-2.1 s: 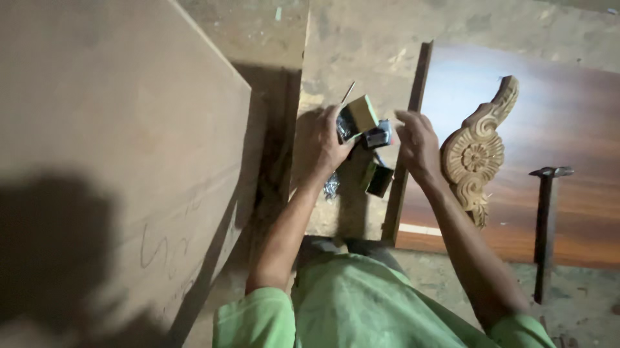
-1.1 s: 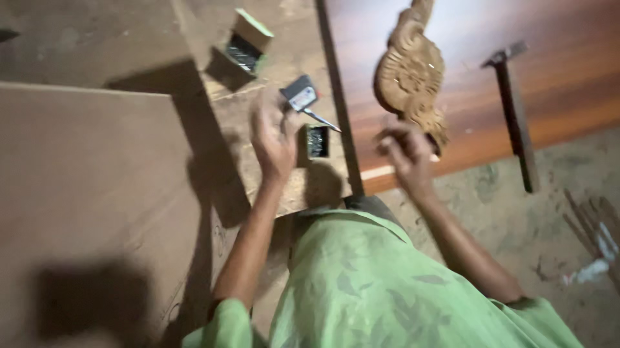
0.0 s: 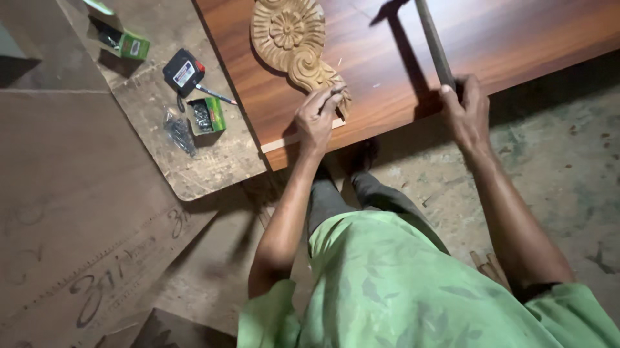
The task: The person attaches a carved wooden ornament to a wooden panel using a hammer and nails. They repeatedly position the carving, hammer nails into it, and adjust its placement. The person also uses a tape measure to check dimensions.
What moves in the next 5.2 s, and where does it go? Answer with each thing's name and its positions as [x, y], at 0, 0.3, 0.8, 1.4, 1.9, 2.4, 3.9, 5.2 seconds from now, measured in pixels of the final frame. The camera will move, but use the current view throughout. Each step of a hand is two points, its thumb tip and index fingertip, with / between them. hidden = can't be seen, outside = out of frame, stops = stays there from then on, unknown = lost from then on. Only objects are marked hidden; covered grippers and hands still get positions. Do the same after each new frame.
hammer with wooden handle: [433, 43] [468, 83] [444, 109] [426, 132] [430, 135] [427, 140] [407, 128] [436, 63]
long metal nail punch: [337, 90] [342, 91] [343, 94] [342, 98] [343, 97] [347, 97] [347, 93] [287, 136]
left hand: [336, 94]/[336, 85] [341, 96]/[341, 85] [343, 99]/[344, 88] [343, 99]/[340, 89] [344, 100]/[341, 92] [344, 102]/[343, 93] [344, 100]/[343, 89] [291, 134]/[286, 131]
right hand: [444, 87]/[454, 86] [445, 129]/[456, 119] [455, 150]/[470, 121] [422, 146]/[416, 119] [428, 143]/[414, 120] [426, 149]/[414, 123] [433, 154]/[411, 122] [429, 77]/[444, 49]

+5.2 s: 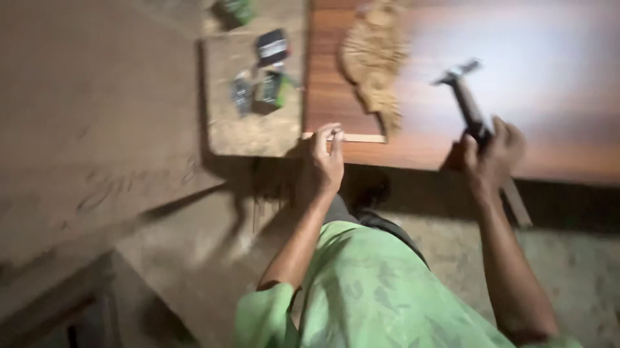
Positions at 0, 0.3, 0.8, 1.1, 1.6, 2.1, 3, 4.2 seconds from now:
small green lidless nail box: [272, 89] [272, 89] [273, 85] [282, 83] [279, 65] [269, 39] [275, 40] [275, 40]
black tape measure: [271, 47] [271, 47] [271, 47] [271, 47] [271, 47] [259, 15] stops
pile of small loose nails: [241, 94] [241, 94] [241, 94] [244, 86] [248, 88] [252, 89] [244, 97] [257, 94]
long metal nail punch: [334, 132] hidden hidden hidden [259, 120] stops
left hand: [338, 134]/[334, 129] [298, 142]/[295, 138] [273, 119]/[263, 106] [266, 108]/[232, 76] [263, 94]/[243, 67] [271, 102]/[245, 72] [220, 98]/[213, 88] [230, 56]/[247, 43]
right hand: [470, 138]/[493, 119] [356, 152]/[353, 130] [274, 107]/[271, 59] [285, 102]/[279, 57] [278, 87]/[276, 36] [268, 58]/[265, 12] [255, 104]/[248, 97] [266, 46]/[263, 42]

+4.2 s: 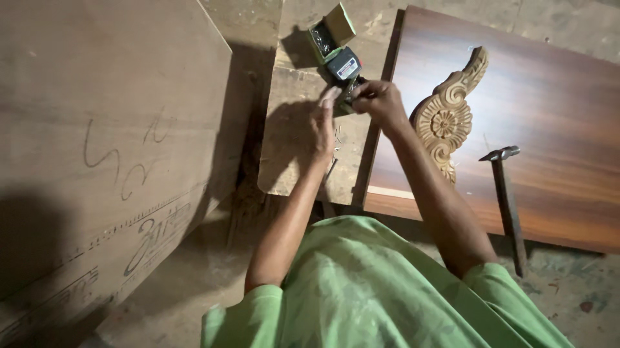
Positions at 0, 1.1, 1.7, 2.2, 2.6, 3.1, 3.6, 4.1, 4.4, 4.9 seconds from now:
left hand: [322, 108]/[331, 93] [306, 163]/[299, 146] [314, 170]/[314, 165] [326, 141]/[321, 131] [278, 154]/[273, 145] [299, 165]/[298, 157] [303, 158]/[301, 149] [303, 151]/[302, 143] [304, 150]/[303, 142] [296, 150]/[292, 140]
right hand: [353, 102]/[351, 97] [355, 158]/[346, 146] [321, 177]/[327, 171] [331, 172]/[335, 170] [303, 157]/[296, 143] [326, 162]/[318, 150] [336, 161]/[326, 151] [336, 145]/[334, 140] [365, 109]/[366, 105] [388, 89]/[385, 83]

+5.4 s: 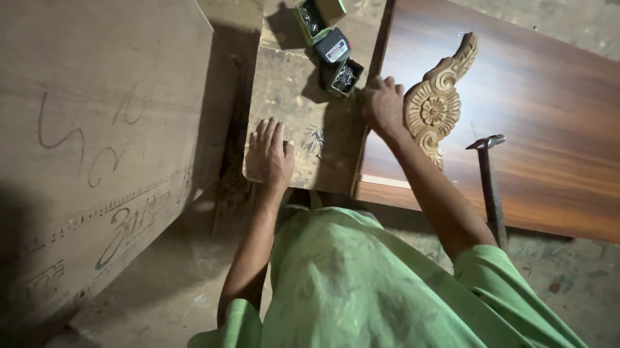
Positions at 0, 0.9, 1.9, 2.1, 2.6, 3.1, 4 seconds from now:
left hand: [293, 141]/[281, 120] [307, 149]/[298, 126] [304, 168]/[304, 150] [306, 174]/[302, 157] [303, 168]/[294, 157] [311, 167]/[304, 152] [318, 155]/[312, 145]
right hand: [371, 97]/[369, 94] [354, 127]/[350, 105] [338, 167]/[321, 151] [319, 150]/[309, 142] [306, 149]/[305, 150] [323, 147]/[317, 142] [330, 135]/[323, 134]

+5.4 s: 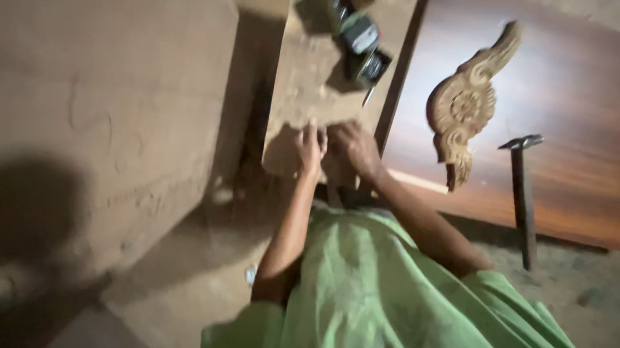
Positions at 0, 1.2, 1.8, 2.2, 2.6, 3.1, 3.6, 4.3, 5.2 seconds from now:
pile of small loose nails: hidden [334, 137] [354, 137] [353, 137] [352, 137] [351, 138] hidden hidden hidden
left hand: [312, 122]/[321, 133] [320, 121]/[325, 132] [349, 76]/[356, 90] [377, 57]/[376, 58] [378, 67]/[380, 62] [336, 136]/[345, 128] [337, 138]/[338, 134] [350, 87]/[350, 88] [332, 139]/[329, 134]
right hand: [342, 139]/[333, 128] [345, 146]/[343, 139] [363, 111]/[360, 93] [394, 138]/[395, 122] [381, 146]/[380, 138] [356, 154]/[351, 146] [353, 145]/[355, 141] [395, 90]/[390, 90] [347, 143]/[350, 133]

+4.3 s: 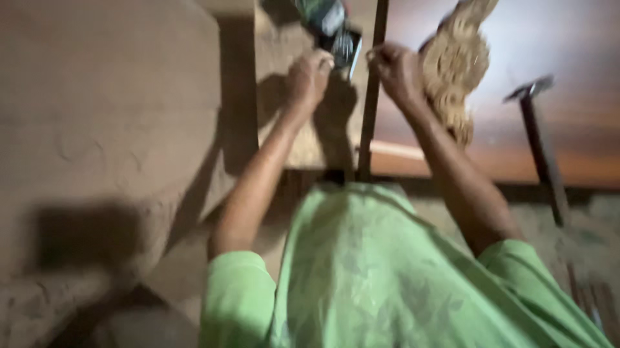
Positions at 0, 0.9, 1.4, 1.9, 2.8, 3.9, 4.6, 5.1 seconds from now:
small green lidless nail box: [344, 48] [344, 48] [344, 48] [345, 46] [329, 76] [324, 77] stops
left hand: [329, 69]/[329, 69] [324, 123]/[320, 119] [333, 106]/[326, 103] [351, 61]/[334, 41] [331, 99]/[314, 64] outside outside [387, 48]/[383, 49]
right hand: [373, 61]/[369, 63] [340, 124]/[342, 114] [356, 57]/[362, 57] [386, 97]/[391, 90] [357, 145]/[350, 125] [381, 173]/[380, 166] [393, 178]/[394, 170] [458, 154]/[459, 146]

